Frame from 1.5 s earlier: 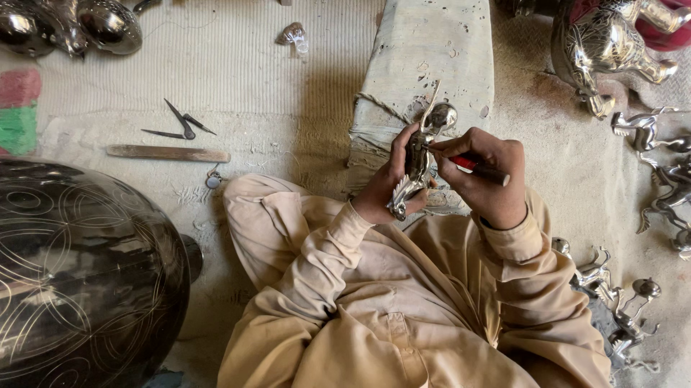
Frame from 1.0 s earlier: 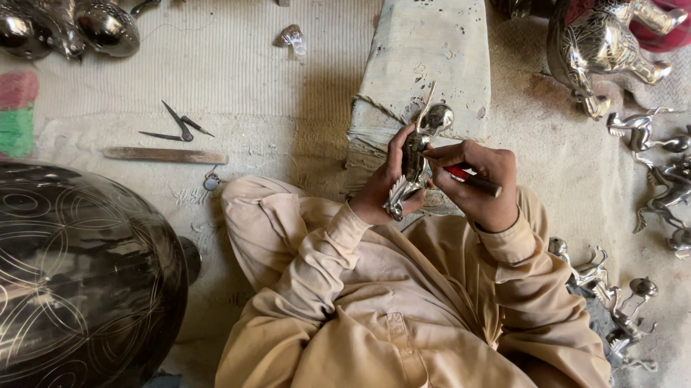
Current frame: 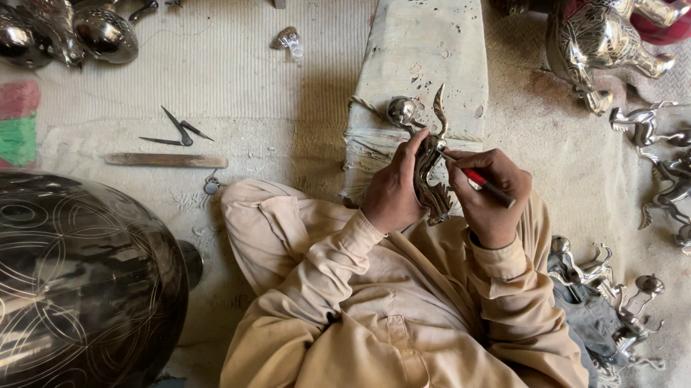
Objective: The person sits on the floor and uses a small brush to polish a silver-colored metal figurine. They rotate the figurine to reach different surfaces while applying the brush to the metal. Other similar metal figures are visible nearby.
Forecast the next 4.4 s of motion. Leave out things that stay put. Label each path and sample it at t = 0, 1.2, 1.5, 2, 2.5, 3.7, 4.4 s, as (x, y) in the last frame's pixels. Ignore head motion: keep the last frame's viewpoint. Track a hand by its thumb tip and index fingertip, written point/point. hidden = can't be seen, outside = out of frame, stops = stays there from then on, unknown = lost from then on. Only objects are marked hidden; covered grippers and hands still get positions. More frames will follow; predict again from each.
silver horse figurine with ball: (425, 167) (426, 165) (426, 165) (426, 167) (425, 169) (437, 184) (442, 180)
red-handled pen-like tool: (477, 179) (475, 179) (479, 175) (479, 178) (474, 189) (496, 216) (506, 231)
left hand: (439, 192)/(418, 126) (437, 190)/(419, 127) (440, 188)/(421, 126) (439, 194)/(421, 129) (434, 190)/(419, 129) (428, 209)/(406, 163) (420, 194)/(423, 152)
right hand: (452, 164)/(458, 165) (451, 165)/(460, 168) (457, 159)/(467, 165) (455, 164)/(465, 169) (448, 172)/(456, 175) (476, 206)/(484, 207) (494, 221)/(496, 228)

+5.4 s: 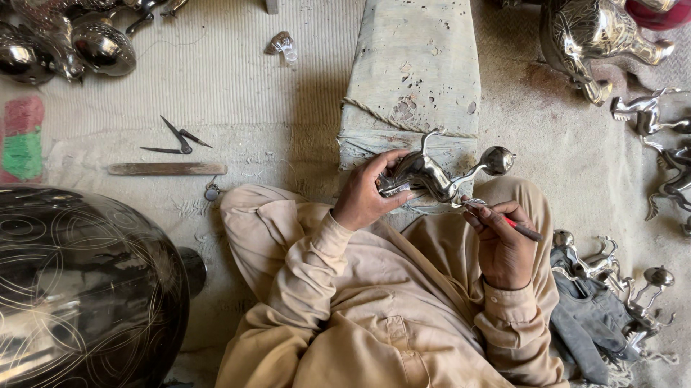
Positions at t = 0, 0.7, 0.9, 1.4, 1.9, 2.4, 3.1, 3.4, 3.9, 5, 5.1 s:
silver horse figurine with ball: (431, 175) (433, 176) (433, 174) (439, 174) (436, 149) (404, 129) (408, 132) (408, 132) (408, 132) (416, 166) (416, 166)
red-handled pen-like tool: (505, 221) (504, 214) (505, 215) (518, 218) (541, 211) (504, 189) (487, 173) (486, 172) (485, 172) (535, 196) (530, 199)
left hand: (412, 195)/(407, 152) (413, 202)/(407, 153) (415, 203)/(408, 153) (396, 193)/(408, 160) (397, 163)/(391, 148) (370, 150)/(375, 147) (373, 159)/(377, 148) (374, 159)/(377, 148) (374, 158)/(377, 149) (380, 183)/(377, 153) (403, 181)/(385, 144)
right hand: (492, 211)/(494, 211) (492, 204)/(492, 206) (493, 202)/(493, 205) (503, 205)/(509, 209) (527, 196)/(536, 199) (498, 179)/(501, 182) (496, 174)/(498, 178) (495, 174)/(497, 178) (493, 175)/(496, 178) (526, 175)/(530, 179) (522, 177)/(528, 179)

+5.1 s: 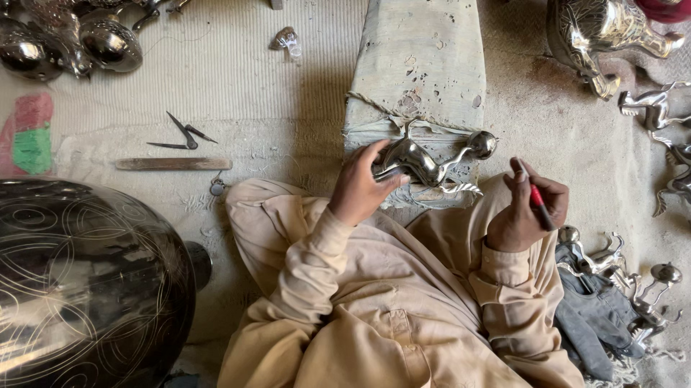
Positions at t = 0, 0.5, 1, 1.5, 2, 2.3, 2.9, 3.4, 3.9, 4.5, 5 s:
silver horse figurine with ball: (419, 162) (427, 154) (422, 148) (423, 148) (423, 148) (421, 147) (426, 153) stops
red-handled pen-like tool: (534, 195) (469, 188) (467, 166) (464, 167) (455, 170) (456, 159) (494, 159) (544, 169) (536, 170) (492, 173) (471, 177)
left hand: (406, 177)/(388, 140) (411, 158)/(407, 130) stops
right hand: (526, 173)/(533, 176) (450, 177)/(460, 176) (447, 149)/(456, 156) (444, 150)/(453, 158) (436, 166)/(444, 167) (435, 147)/(444, 152) (474, 142)/(478, 149) (525, 145)/(541, 143) (517, 149)/(533, 144) (468, 162)/(474, 164) (446, 170)/(455, 170)

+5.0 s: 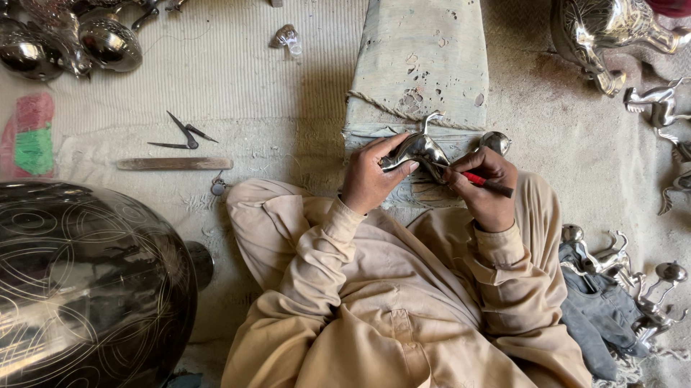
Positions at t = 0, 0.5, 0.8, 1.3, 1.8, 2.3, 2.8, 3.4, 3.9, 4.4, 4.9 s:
red-handled pen-like tool: (475, 179) (481, 177) (483, 179) (485, 184) (527, 181) (523, 184) (479, 186) (477, 186) (493, 180) (499, 177) (516, 174)
right hand: (449, 172)/(459, 172) (458, 167)/(465, 168) (460, 169)/(468, 172) (467, 173)/(471, 176) (514, 159)/(524, 165) (509, 157)/(518, 165) (463, 171)/(466, 172) (456, 166)/(467, 165) (478, 158)/(488, 161) (486, 155)/(496, 159) (505, 146)/(513, 152)

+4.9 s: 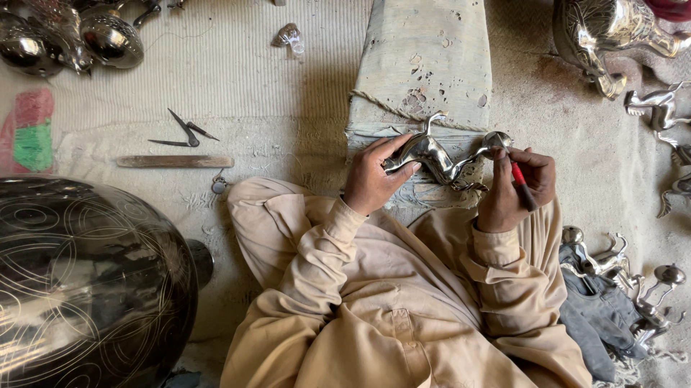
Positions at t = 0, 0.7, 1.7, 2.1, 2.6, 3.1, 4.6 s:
silver horse figurine with ball: (434, 156) (434, 157) (434, 161) (433, 170) stops
red-handled pen-like tool: (517, 175) (516, 172) (517, 174) (526, 177) (482, 204) (475, 201) (471, 202)
left hand: (417, 165)/(410, 132) (418, 165)/(411, 132) (416, 170)/(412, 136) (414, 176)/(416, 147) (419, 176)/(422, 141) (425, 180)/(428, 146) (423, 181)/(427, 149)
right hand: (508, 147)/(515, 153) (501, 149)/(511, 155) (507, 150)/(515, 156) (511, 158)/(519, 160) (463, 185)/(469, 188) (456, 179)/(468, 190) (448, 189)/(457, 193)

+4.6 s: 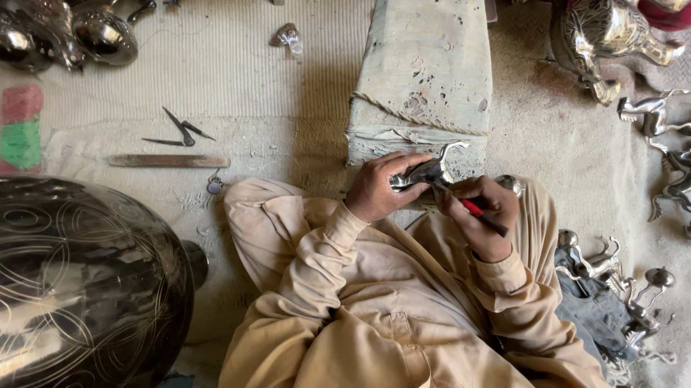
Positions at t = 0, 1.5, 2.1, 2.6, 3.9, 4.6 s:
red-handled pen-like tool: (472, 208) (468, 190) (473, 191) (474, 193) (470, 193) (470, 205)
right hand: (449, 195)/(458, 199) (448, 193)/(453, 191) (450, 189)/(457, 190) (456, 179)/(462, 183) (447, 189)/(456, 192) (455, 185)/(465, 196)

